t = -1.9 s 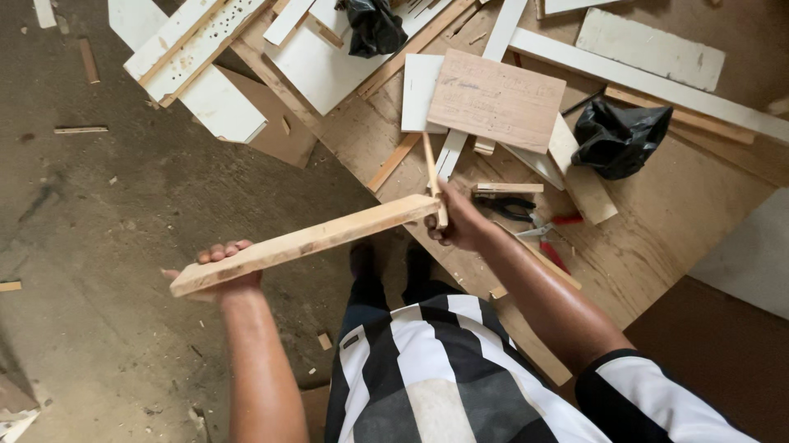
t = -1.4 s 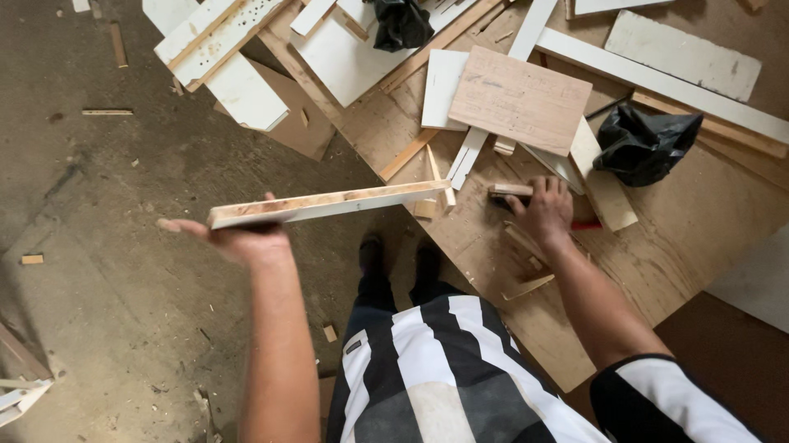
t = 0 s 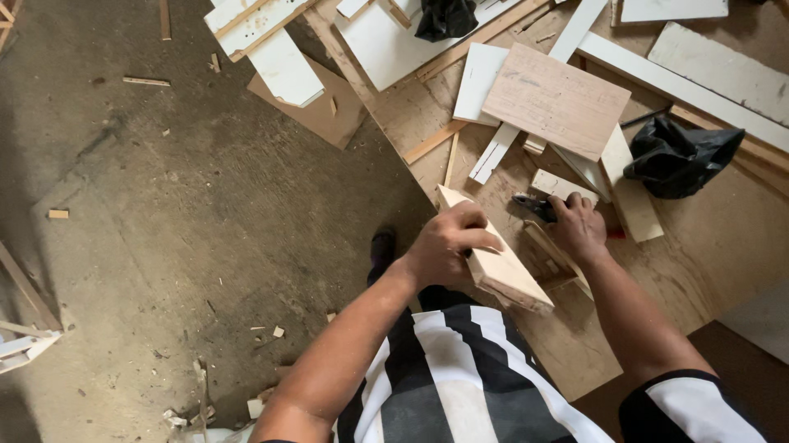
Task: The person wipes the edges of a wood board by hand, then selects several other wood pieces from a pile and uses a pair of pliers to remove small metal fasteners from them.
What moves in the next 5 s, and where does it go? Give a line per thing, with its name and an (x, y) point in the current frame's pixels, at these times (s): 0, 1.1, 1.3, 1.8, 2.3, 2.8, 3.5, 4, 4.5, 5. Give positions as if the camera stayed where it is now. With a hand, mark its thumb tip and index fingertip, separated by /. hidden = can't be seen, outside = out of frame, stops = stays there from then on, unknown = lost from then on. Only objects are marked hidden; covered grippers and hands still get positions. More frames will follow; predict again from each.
white laminated wood board: (496, 256) (489, 144) (481, 124) (480, 113) (469, 109) (456, 98) (424, 131) (398, 218) (423, 270) (501, 326)
black-handled pliers: (540, 207) (552, 194) (546, 214) (491, 229) (516, 187) (529, 197) (589, 207) (560, 244) (622, 196) (656, 332)
joined wood strips with thin crosspiece: (555, 258) (555, 258) (555, 258) (555, 258) (555, 258) (555, 258) (555, 258) (543, 264) (580, 183) (628, 233)
thin wood stick with white fragment: (451, 160) hidden hidden hidden hidden hidden (453, 213) stops
left hand: (499, 270)/(497, 248) (490, 159)/(487, 137) (484, 138)/(483, 116) (485, 122)/(480, 107) (463, 113)/(456, 110) (448, 95)/(447, 95) (341, 115)/(344, 112) (332, 205)/(335, 215) (356, 262)/(362, 255) (440, 297)/(439, 296)
right hand: (549, 228)/(551, 199) (555, 213)/(561, 206) (534, 219)/(550, 208) (484, 221)/(504, 210) (496, 198)/(508, 193) (502, 199)/(505, 204) (538, 201)/(552, 195) (551, 261)/(568, 245) (586, 181)/(616, 177) (613, 302)/(614, 306)

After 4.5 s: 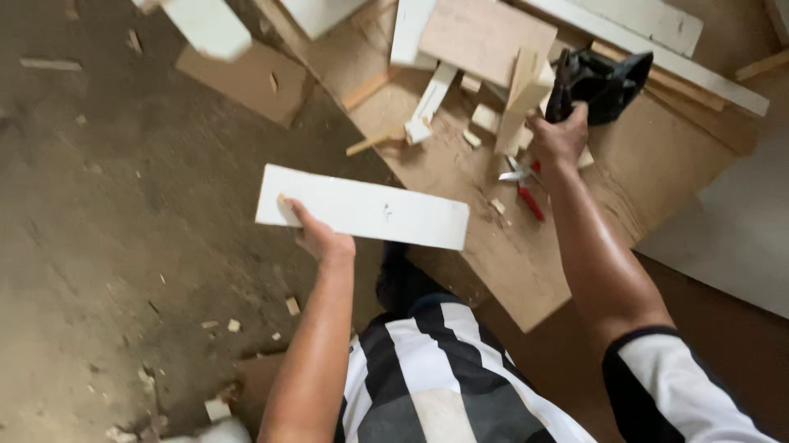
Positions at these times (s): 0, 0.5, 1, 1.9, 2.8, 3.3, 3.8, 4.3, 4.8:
white laminated wood board: (364, 208) (445, 265) (473, 252) (490, 241) (490, 241) (488, 254) (489, 248) (494, 256) (496, 254)
black-handled pliers: (560, 96) (546, 233) (518, 280) (529, 275) (528, 274) (524, 272) (524, 270) (522, 274) (522, 267)
joined wood strips with thin crosspiece: (521, 98) (543, 149) stops
left hand: (289, 199)/(298, 195) (384, 238)/(385, 239) (442, 211)/(427, 227) (540, 285)/(535, 284) (538, 285)/(523, 284) (466, 226)/(426, 209) (474, 219)/(436, 204) (465, 206)/(430, 196) (465, 204)/(433, 193)
right hand: (530, 113)/(558, 109) (549, 237)/(550, 241) (522, 288)/(531, 284) (544, 274)/(538, 283) (538, 303)/(539, 256) (525, 287)/(528, 243) (522, 282)/(533, 248) (523, 282)/(542, 261) (527, 270)/(535, 255)

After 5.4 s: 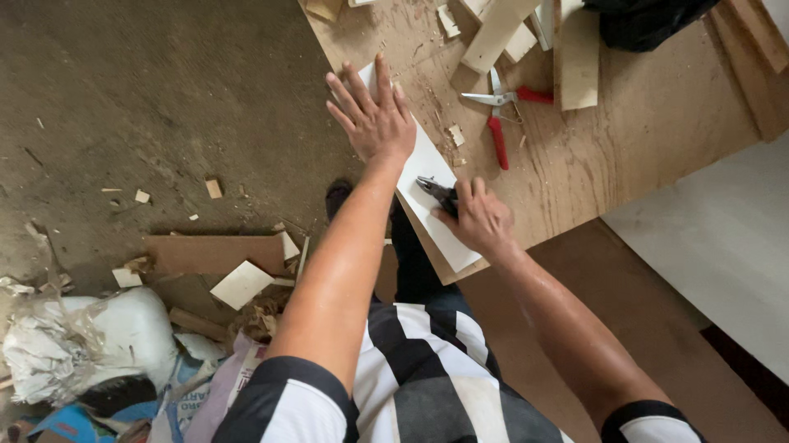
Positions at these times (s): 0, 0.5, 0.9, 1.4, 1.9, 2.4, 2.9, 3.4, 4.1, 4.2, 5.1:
black-handled pliers: (441, 194) (438, 192) (436, 192) (444, 192) (440, 197) (438, 197) (438, 197) (439, 193) (434, 198) (433, 196) (469, 190)
left hand: (398, 84)/(377, 47) (409, 83)/(383, 51) (407, 86)/(381, 53) (408, 86)/(382, 53) (408, 88)/(381, 56) (408, 89)/(381, 57) (407, 92)/(376, 59) stops
right hand: (431, 211)/(462, 189) (444, 218)/(459, 197) (448, 220)/(457, 208) (437, 222)/(468, 184) (439, 220)/(463, 187) (461, 217)/(462, 212) (465, 206)/(467, 175) (444, 201)/(461, 186) (459, 214)/(460, 207) (458, 214)/(458, 208) (473, 193)/(482, 190)

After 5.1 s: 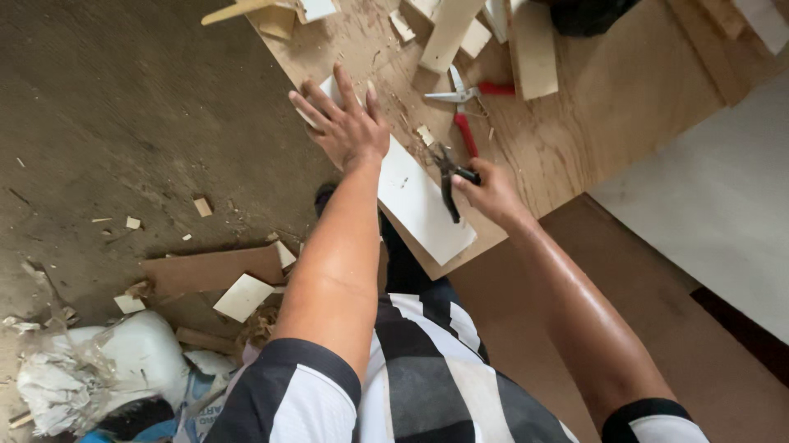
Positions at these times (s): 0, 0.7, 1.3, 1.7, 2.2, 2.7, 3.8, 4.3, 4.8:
white laminated wood board: (396, 174) (391, 174) (392, 173) (395, 173) (396, 179) (374, 161) (475, 213) (454, 220) (454, 214)
black-handled pliers: (451, 177) (420, 191) (416, 190) (407, 195) (452, 181) (493, 204) (562, 408) (541, 367) (531, 365)
left hand: (369, 91)/(334, 64) (373, 94)/(338, 69) (374, 94)/(341, 66) (370, 94)/(335, 69) (374, 95)/(338, 67) (403, 263)/(443, 196) (489, 267)/(532, 207) (489, 272)/(505, 219) (513, 190)/(495, 191)
right hand: (455, 180)/(464, 176) (409, 211)/(435, 187) (415, 208)/(437, 194) (403, 213)/(430, 198) (456, 177)/(455, 185) (505, 205)/(495, 214) (518, 369)/(545, 321) (514, 326)/(538, 311) (504, 358)/(530, 348)

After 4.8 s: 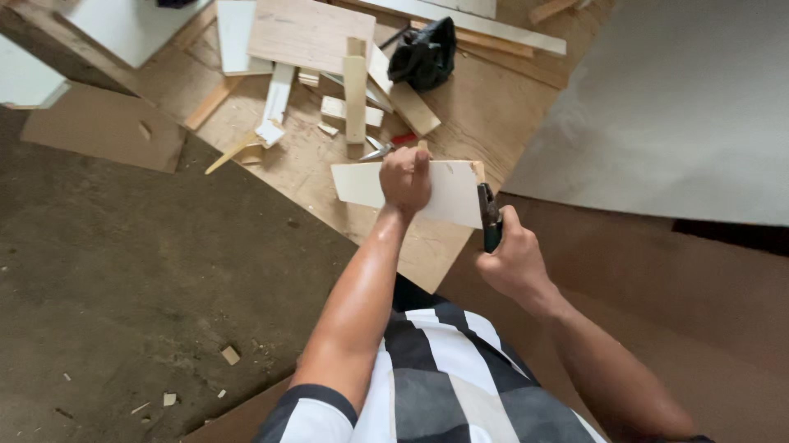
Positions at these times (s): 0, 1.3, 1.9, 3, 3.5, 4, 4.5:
white laminated wood board: (413, 190) (342, 254) (353, 273) (364, 266) (365, 261) (368, 264) (372, 262)
black-handled pliers: (489, 217) (449, 191) (440, 184) (449, 172) stops
left hand: (429, 145)/(427, 164) (391, 208)/(377, 230) (386, 220)/(380, 243) (388, 213)/(385, 238) (389, 211)/(386, 234) (395, 214)/(391, 240) (395, 212)/(391, 239)
right hand: (489, 250)/(497, 232) (437, 209)/(445, 200) (441, 182)/(442, 180) (411, 191)/(409, 184) (416, 191)/(417, 186) (423, 196)/(412, 189) (415, 192)/(413, 187)

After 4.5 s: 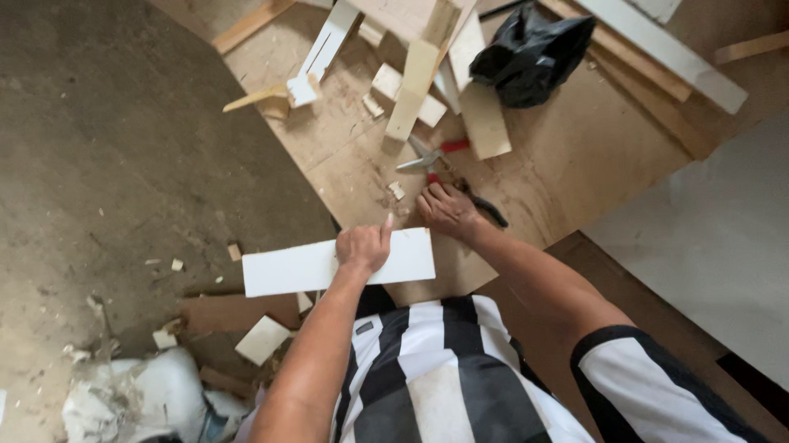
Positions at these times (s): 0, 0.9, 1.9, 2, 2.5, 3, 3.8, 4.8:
white laminated wood board: (339, 262) (353, 242) (348, 243) stops
black-handled pliers: (478, 202) (478, 202) (478, 202) (478, 202) (478, 202) (478, 202) (478, 202) (439, 212)
joined wood strips with thin crosspiece: (418, 76) (418, 76) (418, 76) (418, 76) (418, 76) (372, 99) (352, 118) (312, 192)
black plastic bag: (530, 55) (522, 74) (498, 60) (493, 60) (438, 73) stops
left hand: (389, 222)/(378, 242) (407, 207)/(400, 223) (417, 213)/(402, 233) (418, 213)/(403, 230) (430, 220)/(415, 215) (355, 156)/(360, 160) (376, 161)/(373, 143) (320, 203)/(346, 194)
right hand: (426, 208)/(427, 201) (566, 95)/(568, 95) (526, 73)/(521, 71) (519, 83)/(521, 64) (456, 117)/(466, 96) (417, 115)/(414, 116) (434, 203)/(446, 190) (460, 227)/(462, 214)

